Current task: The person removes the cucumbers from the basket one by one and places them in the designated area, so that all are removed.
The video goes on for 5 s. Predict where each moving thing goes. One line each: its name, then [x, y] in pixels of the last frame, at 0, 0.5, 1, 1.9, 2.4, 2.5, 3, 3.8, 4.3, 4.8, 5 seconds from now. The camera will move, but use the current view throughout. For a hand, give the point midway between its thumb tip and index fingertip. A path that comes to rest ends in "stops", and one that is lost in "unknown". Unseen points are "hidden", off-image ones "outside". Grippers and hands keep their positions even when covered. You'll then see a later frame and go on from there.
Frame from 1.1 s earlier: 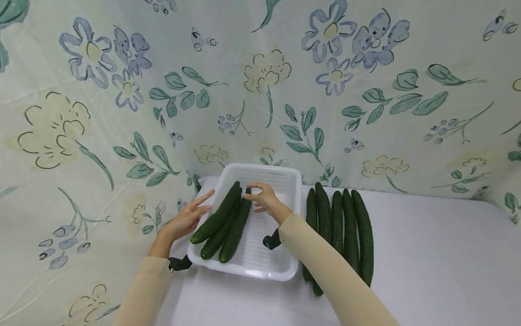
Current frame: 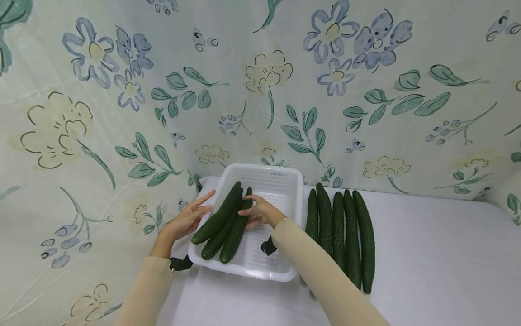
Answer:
dark green cucumber: [238, 227] [237, 227] [238, 226] [240, 225] [248, 220] [249, 219] [255, 216] [273, 214] [290, 219] [317, 223] [328, 225]
right hand: [244, 207] [244, 208] [245, 207] [248, 200] [255, 193] [256, 192] [262, 187] [281, 182] [296, 185] [322, 187] [332, 189]

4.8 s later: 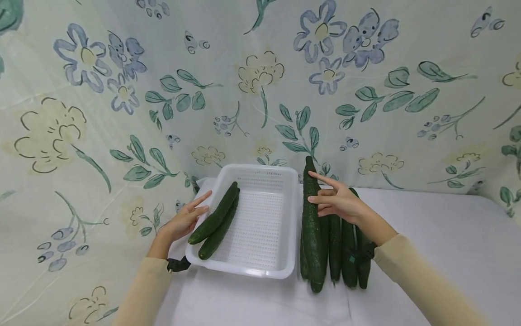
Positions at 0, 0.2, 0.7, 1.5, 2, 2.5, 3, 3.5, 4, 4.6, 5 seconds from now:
dark green cucumber: [311, 220] [322, 223] [348, 229] [375, 236] [383, 243] [382, 244] [380, 242] stops
right hand: [315, 185] [326, 187] [349, 192] [374, 200] [383, 207] [384, 210] [382, 210] [381, 212] stops

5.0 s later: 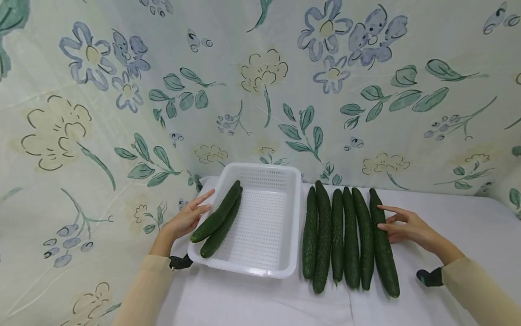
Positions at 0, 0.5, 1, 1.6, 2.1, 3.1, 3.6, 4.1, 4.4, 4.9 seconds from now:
right hand: [386, 216] [387, 217] [389, 217] [386, 196] [363, 178] [307, 160] [277, 165] [253, 172] [243, 179] [232, 190]

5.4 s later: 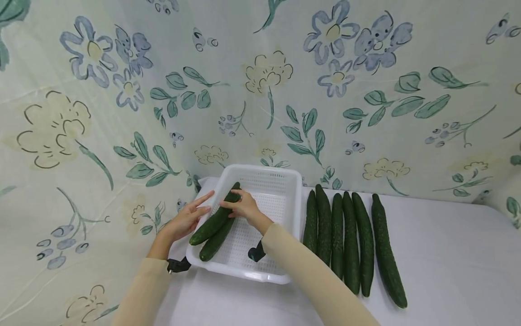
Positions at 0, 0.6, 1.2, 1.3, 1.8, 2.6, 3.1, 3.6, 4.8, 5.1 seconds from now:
thick green cucumber: [218, 216] [218, 216] [221, 214] [221, 214] [222, 214] [227, 208] [233, 202] [252, 201] [297, 205] [314, 206]
right hand: [229, 197] [227, 199] [228, 198] [228, 198] [230, 197] [237, 189] [243, 180] [261, 178] [305, 183] [322, 184]

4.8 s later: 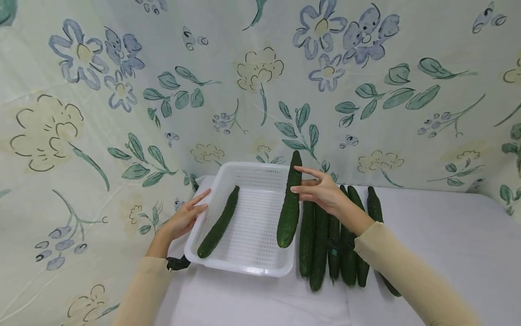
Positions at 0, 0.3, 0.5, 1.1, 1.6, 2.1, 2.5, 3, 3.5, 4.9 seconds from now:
thick green cucumber: [291, 200] [309, 201] [324, 202] [362, 211] [394, 223] [401, 235] [403, 242] [401, 241] [398, 241] [382, 230]
right hand: [299, 178] [316, 179] [328, 179] [363, 187] [391, 199] [402, 212] [401, 220] [397, 220] [398, 219] [363, 188]

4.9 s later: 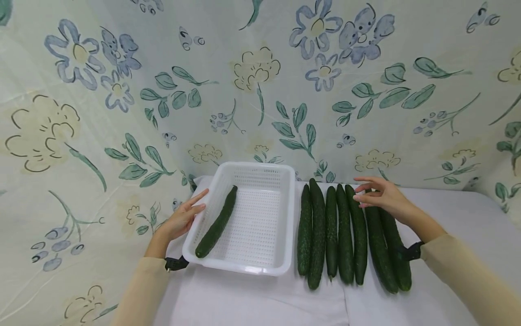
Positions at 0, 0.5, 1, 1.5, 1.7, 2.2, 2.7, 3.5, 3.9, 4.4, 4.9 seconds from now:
right hand: [360, 187] [335, 182] [310, 176] [286, 171] [276, 172] [255, 178] [239, 188] [227, 205] stops

